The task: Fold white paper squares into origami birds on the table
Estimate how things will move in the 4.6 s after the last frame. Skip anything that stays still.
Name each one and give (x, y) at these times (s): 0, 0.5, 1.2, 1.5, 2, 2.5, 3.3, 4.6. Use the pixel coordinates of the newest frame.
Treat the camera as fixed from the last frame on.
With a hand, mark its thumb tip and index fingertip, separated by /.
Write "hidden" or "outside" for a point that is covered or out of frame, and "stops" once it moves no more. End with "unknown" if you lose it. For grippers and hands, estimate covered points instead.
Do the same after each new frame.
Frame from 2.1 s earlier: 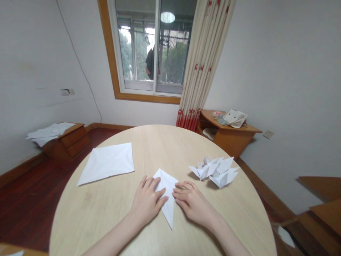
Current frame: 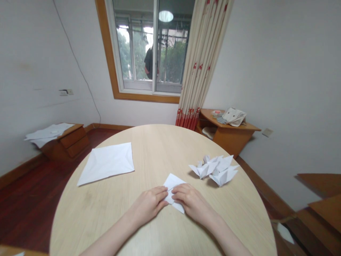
white folded origami paper: (171, 192) (171, 194) (169, 195) (169, 195) (170, 196) (171, 196) (169, 193) (172, 182)
left hand: (166, 202)/(170, 197) (165, 196)/(170, 189) (163, 196)/(169, 196) (165, 197)/(168, 193) (163, 196)/(167, 193) (164, 200)/(168, 196) (155, 199)/(165, 198) (158, 185)/(150, 165)
right hand: (175, 199)/(171, 201) (175, 195)/(171, 199) (175, 195)/(171, 196) (175, 195)/(171, 195) (177, 195)/(174, 193) (181, 194)/(175, 191) (167, 207)/(166, 199) (177, 189)/(171, 188)

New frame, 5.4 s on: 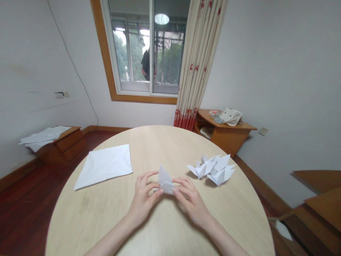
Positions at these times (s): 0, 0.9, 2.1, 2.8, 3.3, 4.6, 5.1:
white folded origami paper: (167, 183) (168, 202) (168, 203) (167, 204) (166, 202) (170, 201) (169, 199)
left hand: (162, 189)/(162, 191) (162, 189)/(161, 195) (157, 200)/(164, 196) (167, 236)/(168, 198) (167, 221)/(167, 190) (170, 222)/(166, 194) (168, 222)/(165, 193)
right hand: (173, 190)/(166, 192) (173, 190)/(170, 196) (176, 196)/(165, 198) (171, 226)/(165, 195) (171, 204)/(164, 199) (181, 186)/(177, 188) (179, 191)/(171, 190)

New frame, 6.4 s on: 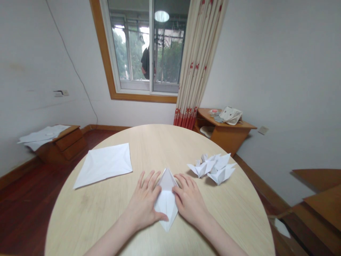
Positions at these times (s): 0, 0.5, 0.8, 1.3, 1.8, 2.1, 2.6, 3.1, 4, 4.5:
white folded origami paper: (167, 199) (167, 199) (167, 199) (167, 197) (167, 195) (167, 194) (167, 189) (167, 190) (167, 192) (167, 193)
left hand: (169, 221)/(161, 193) (169, 223)/(160, 194) (168, 222)/(159, 193) (169, 209)/(160, 193) (163, 202)/(161, 192) (162, 202)/(162, 193) (157, 195)/(159, 192) (169, 209)/(160, 194) (168, 200)/(160, 192) (164, 199)/(164, 190)
right hand: (177, 193)/(172, 193) (178, 194)/(173, 193) (177, 193)/(174, 193) (183, 196)/(175, 194) (182, 198)/(175, 196) (184, 198)/(170, 191) (179, 196)/(175, 197) (177, 195)/(174, 197) stops

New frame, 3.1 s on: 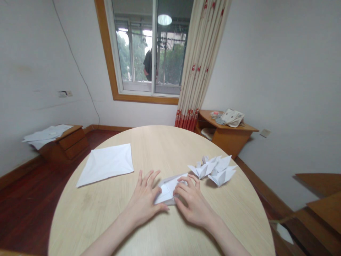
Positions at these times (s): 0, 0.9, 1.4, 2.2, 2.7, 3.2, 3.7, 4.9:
left hand: (169, 209)/(161, 195) (168, 200)/(161, 193) (165, 200)/(165, 191) (163, 197)/(166, 181) (156, 190)/(164, 182) (164, 198)/(165, 185) (162, 195)/(164, 182) (146, 198)/(149, 197)
right hand: (177, 196)/(174, 198) (173, 196)/(172, 196) (176, 196)/(171, 193) (174, 195)/(168, 180) (172, 196)/(164, 181) (169, 198)/(166, 183) (170, 198)/(164, 182) (172, 192)/(167, 178)

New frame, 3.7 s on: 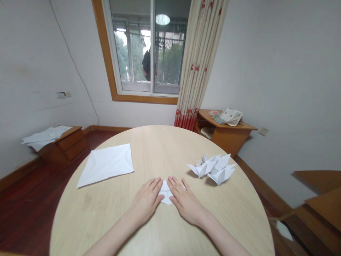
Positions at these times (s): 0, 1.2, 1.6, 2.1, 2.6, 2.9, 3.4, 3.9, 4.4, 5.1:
left hand: (162, 194)/(164, 182) (146, 198)/(149, 196) (146, 199)/(147, 198) (158, 194)/(166, 183) (166, 199)/(168, 184) (162, 195)/(167, 185) (159, 195)/(167, 187) (162, 202)/(166, 194) (162, 194)/(164, 195) (162, 194)/(163, 196)
right hand: (170, 197)/(165, 181) (172, 191)/(167, 178) (172, 192)/(167, 178) (171, 193)/(166, 181) (171, 193)/(166, 180) (174, 193)/(167, 180) (174, 194)/(165, 190) (173, 197)/(170, 196) stops

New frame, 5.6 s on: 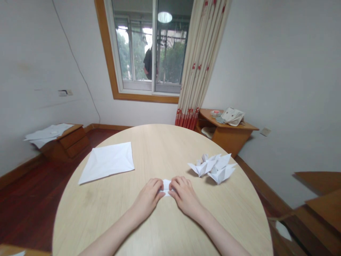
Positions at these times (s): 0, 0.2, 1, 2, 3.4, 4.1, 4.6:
right hand: (171, 190)/(170, 191) (173, 190)/(170, 190) (175, 191)/(166, 183) (173, 192)/(165, 191) (173, 196)/(170, 198) (171, 191)/(170, 194) (170, 191)/(169, 192)

